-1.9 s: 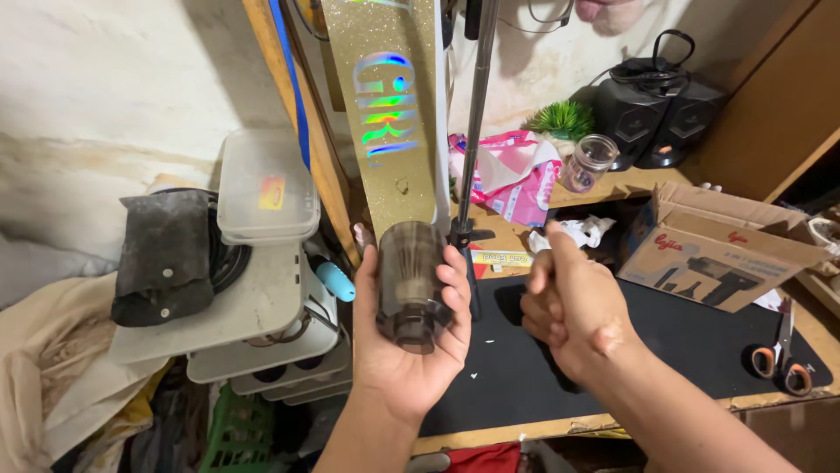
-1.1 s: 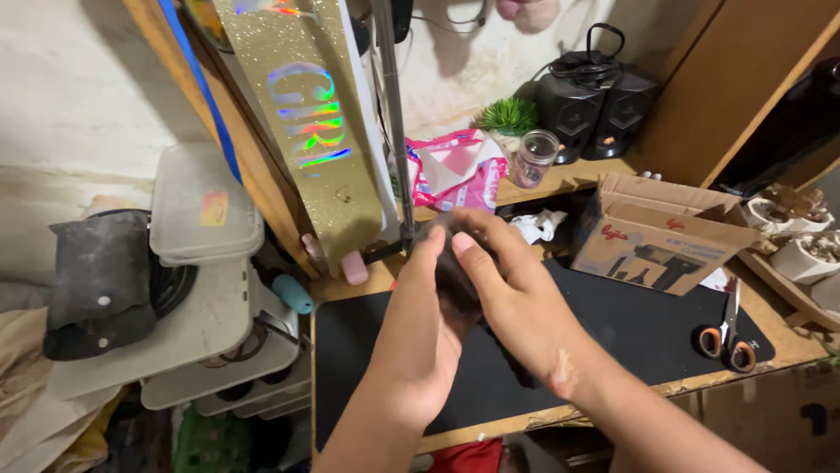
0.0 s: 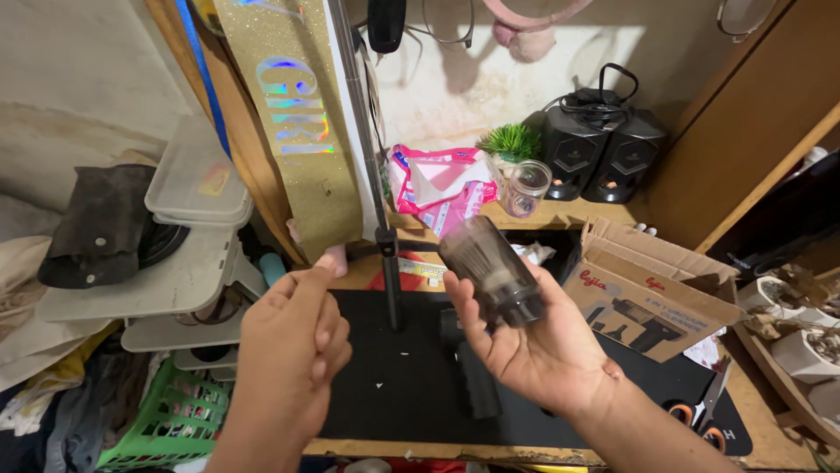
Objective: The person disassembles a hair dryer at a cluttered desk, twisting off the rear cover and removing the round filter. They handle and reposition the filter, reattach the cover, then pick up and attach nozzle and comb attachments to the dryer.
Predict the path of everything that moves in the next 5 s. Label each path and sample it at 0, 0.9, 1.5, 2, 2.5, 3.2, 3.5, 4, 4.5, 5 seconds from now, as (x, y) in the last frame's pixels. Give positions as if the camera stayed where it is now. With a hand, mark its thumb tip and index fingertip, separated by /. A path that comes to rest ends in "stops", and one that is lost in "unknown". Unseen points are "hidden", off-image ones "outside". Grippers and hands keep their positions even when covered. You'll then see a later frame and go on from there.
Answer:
smoky translucent cylindrical cover: (491, 271) (365, 274) (334, 261) (386, 267) (406, 280) (389, 300) (393, 309) (393, 329) (363, 340) (332, 356)
round white pleated filter: hidden hidden hidden hidden hidden hidden (392, 302) (404, 307) (413, 299) (422, 291)
left hand: (328, 268)/(327, 296) (322, 239)/(399, 252) (301, 240)/(365, 241) (338, 258)/(393, 257) (360, 266)/(431, 280) (379, 288)/(410, 286) (426, 344)/(391, 282) (409, 362)/(380, 284) (380, 374)/(349, 292) (355, 389)/(326, 347)
right hand: (520, 257)/(460, 263) (346, 323)/(387, 216) (428, 290)/(444, 270) (486, 307)/(490, 291) (520, 320)/(516, 305) (501, 331)/(479, 340) (476, 323)/(463, 324) (391, 327)/(383, 323) (363, 339)/(366, 348) (448, 257)/(408, 266)

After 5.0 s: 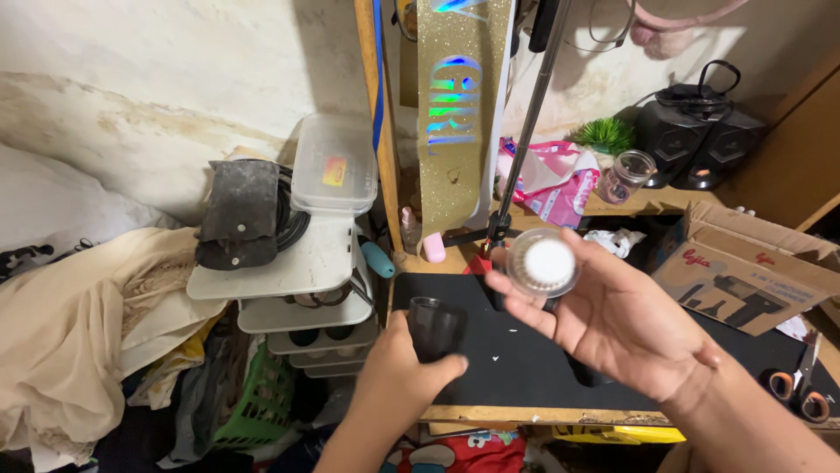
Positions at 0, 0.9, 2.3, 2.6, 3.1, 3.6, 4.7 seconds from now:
smoky translucent cylindrical cover: (434, 330) (485, 279) (602, 232) (572, 223) (553, 238) (506, 244) (535, 234)
round white pleated filter: (543, 263) (568, 309) hidden hidden hidden hidden hidden
left hand: (464, 359)/(425, 323) (519, 317)/(470, 236) (630, 276)/(556, 184) (608, 271)/(531, 182) (599, 268)/(524, 188) (566, 247)/(468, 223) (580, 256)/(509, 212)
right hand: (574, 230)/(524, 242) (594, 287)/(532, 307) (568, 211)/(527, 219) (528, 240)/(505, 240) (533, 243)/(503, 239) (527, 213)/(495, 224) (551, 253)/(526, 256)

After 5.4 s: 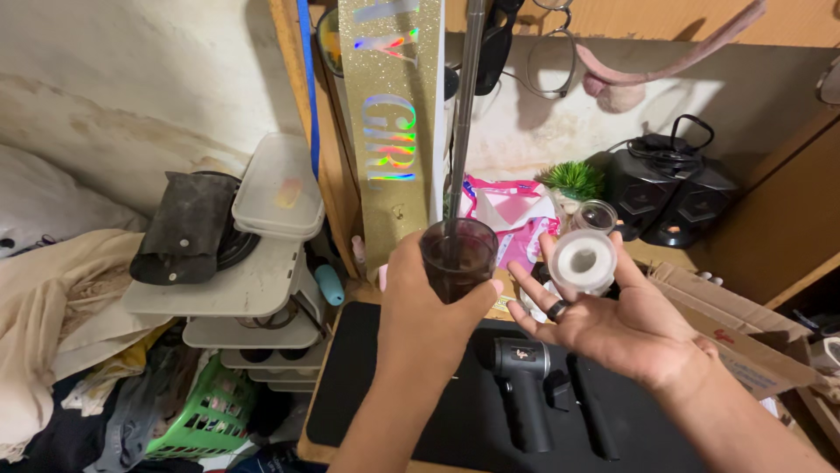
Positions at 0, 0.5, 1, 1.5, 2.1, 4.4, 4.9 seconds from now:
smoky translucent cylindrical cover: (458, 261) (451, 265) (409, 292) (457, 336) (449, 307) (381, 344) (379, 365)
round white pleated filter: (583, 261) (561, 276) (506, 383) (479, 426) (520, 389) hidden hidden
left hand: (494, 287)/(445, 238) (488, 292)/(438, 239) (450, 289)/(384, 253) (465, 359)/(427, 289) (485, 318)/(394, 258) (419, 334)/(356, 288) (420, 340)/(367, 301)
right hand: (620, 228)/(560, 240) (569, 238)/(541, 245) (500, 324)/(473, 338) (487, 353)/(453, 397) (532, 318)/(491, 340) unknown

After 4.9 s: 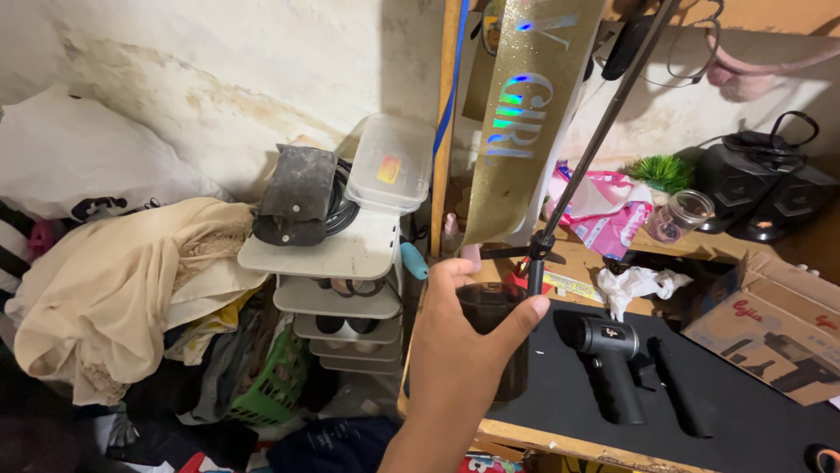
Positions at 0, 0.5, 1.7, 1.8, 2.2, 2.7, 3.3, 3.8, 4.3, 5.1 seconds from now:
smoky translucent cylindrical cover: (492, 328) (496, 296) (666, 335) (657, 333) (579, 352) (540, 358) (460, 341) (512, 321) (616, 337) (614, 331)
round white pleated filter: hidden hidden hidden hidden (651, 412) (583, 398) (564, 401) (560, 399) hidden hidden
left hand: (542, 305)/(474, 272) (543, 300)/(471, 246) (697, 366)/(648, 265) (694, 361)/(640, 274) (617, 345)/(543, 304) (571, 349)/(509, 317) (490, 341)/(444, 305) (460, 287)/(471, 308) (576, 324)/(616, 357) (575, 316)/(649, 321)

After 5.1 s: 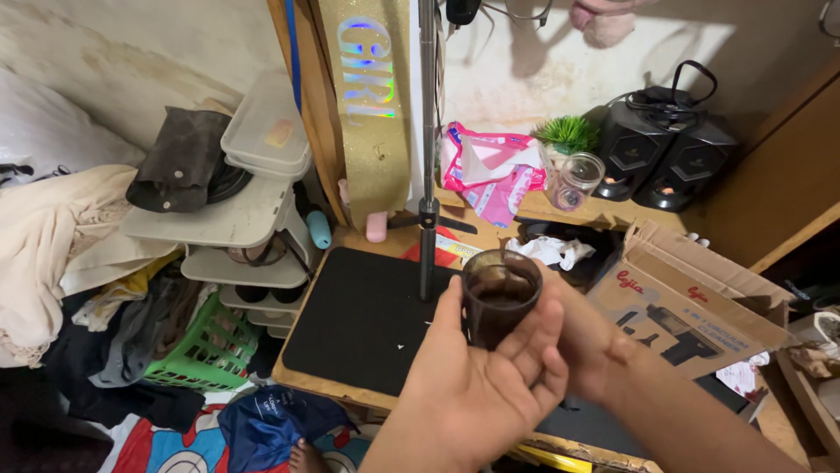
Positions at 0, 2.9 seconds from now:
smoky translucent cylindrical cover: (500, 298) (444, 282)
left hand: (457, 283)/(523, 287) (404, 256)/(459, 285)

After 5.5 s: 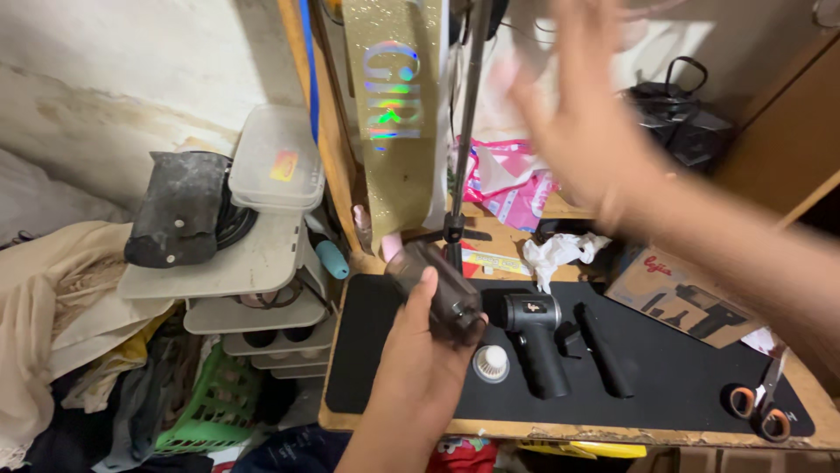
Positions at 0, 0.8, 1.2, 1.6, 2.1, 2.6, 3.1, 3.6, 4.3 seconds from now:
smoky translucent cylindrical cover: (437, 292) (543, 309) (442, 383) (490, 359) (532, 322) (545, 326) (510, 346) (480, 317) (410, 291)
left hand: (422, 273)/(441, 274) (430, 297)/(471, 299) (384, 334)/(447, 315) (405, 319)/(494, 309) (391, 316)/(462, 300) (413, 309)/(480, 305) (491, 326)/(503, 319) (506, 350)/(472, 282) (428, 298)/(388, 276)

